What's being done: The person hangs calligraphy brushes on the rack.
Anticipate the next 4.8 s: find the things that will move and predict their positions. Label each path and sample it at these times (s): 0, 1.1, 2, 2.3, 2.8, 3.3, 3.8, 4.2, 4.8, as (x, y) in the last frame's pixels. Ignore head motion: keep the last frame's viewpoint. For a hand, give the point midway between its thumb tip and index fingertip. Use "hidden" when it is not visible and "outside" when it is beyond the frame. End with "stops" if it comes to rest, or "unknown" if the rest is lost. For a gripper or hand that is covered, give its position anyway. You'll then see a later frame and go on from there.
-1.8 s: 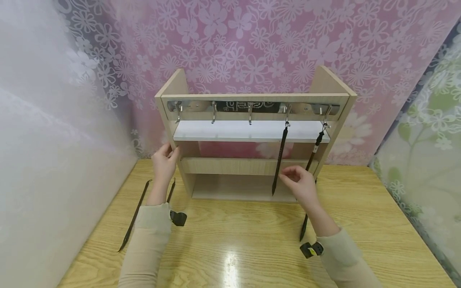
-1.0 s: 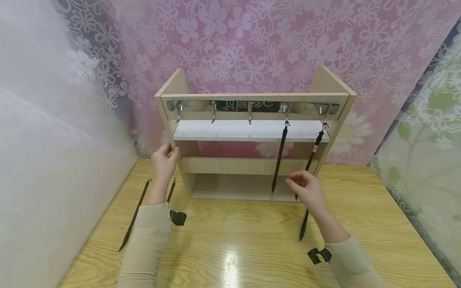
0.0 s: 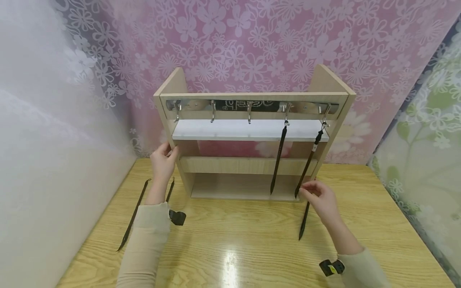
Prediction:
right hand: (305, 187) (319, 196) (318, 198) (316, 199) (315, 201) (314, 202) stops

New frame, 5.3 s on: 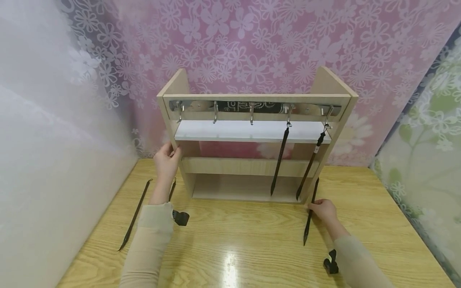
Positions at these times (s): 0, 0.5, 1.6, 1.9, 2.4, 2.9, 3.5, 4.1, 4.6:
black calligraphy brush: (310, 210) (318, 206) (323, 198) (324, 196) (322, 194) (318, 190) (303, 185) (280, 185) (264, 183)
right hand: (317, 205) (323, 202) (325, 197) (325, 196) (322, 196) (317, 194) (302, 192) (282, 190) (266, 187)

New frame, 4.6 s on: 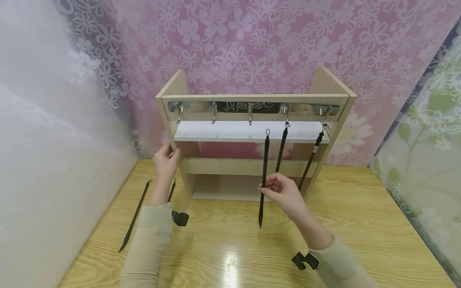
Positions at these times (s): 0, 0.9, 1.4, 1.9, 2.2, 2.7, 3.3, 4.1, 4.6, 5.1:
black calligraphy brush: (264, 182) (250, 180) (249, 180) (248, 178) (248, 175) (248, 168) (249, 164) stops
right hand: (266, 186) (254, 182) (252, 181) (251, 180) (250, 178) (252, 172) (253, 168) (253, 170) (254, 171) (258, 172)

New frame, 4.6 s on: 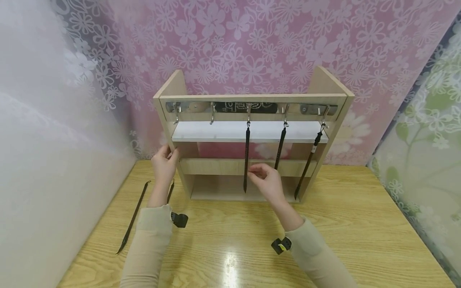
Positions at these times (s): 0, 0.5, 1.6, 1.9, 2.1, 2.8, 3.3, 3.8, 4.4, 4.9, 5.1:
left hand: (182, 145) (182, 145) (182, 145) (182, 145) (182, 145) (182, 145) (182, 145) (182, 145) (182, 146) (181, 158) (179, 165)
right hand: (253, 171) (256, 173) (294, 164) (307, 163) (314, 163) (328, 157) (330, 153) (327, 148) stops

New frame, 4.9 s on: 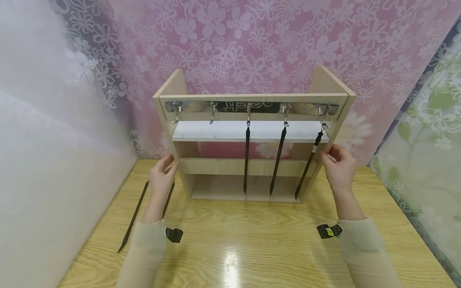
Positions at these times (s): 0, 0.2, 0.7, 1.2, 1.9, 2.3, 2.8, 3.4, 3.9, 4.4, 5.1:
dark brown calligraphy brush: (167, 203) (167, 203) (167, 203) (167, 203) (167, 203) (167, 203) (163, 216) (163, 216) (161, 213) (159, 202) (157, 187)
left hand: (181, 158) (179, 165) (169, 184) (163, 196) (167, 207) (168, 211) (170, 214) (169, 214) (166, 210) (165, 198) (163, 187)

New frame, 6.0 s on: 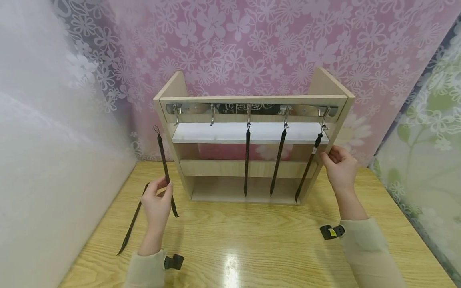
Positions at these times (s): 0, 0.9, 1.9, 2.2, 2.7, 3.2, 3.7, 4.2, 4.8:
dark brown calligraphy brush: (167, 177) (191, 173) (210, 171) (213, 172) (215, 172) (214, 170) (212, 171) (213, 171) (214, 168)
left hand: (176, 180) (198, 177) (216, 176) (220, 176) (222, 177) (220, 176) (219, 176) (219, 176) (222, 172)

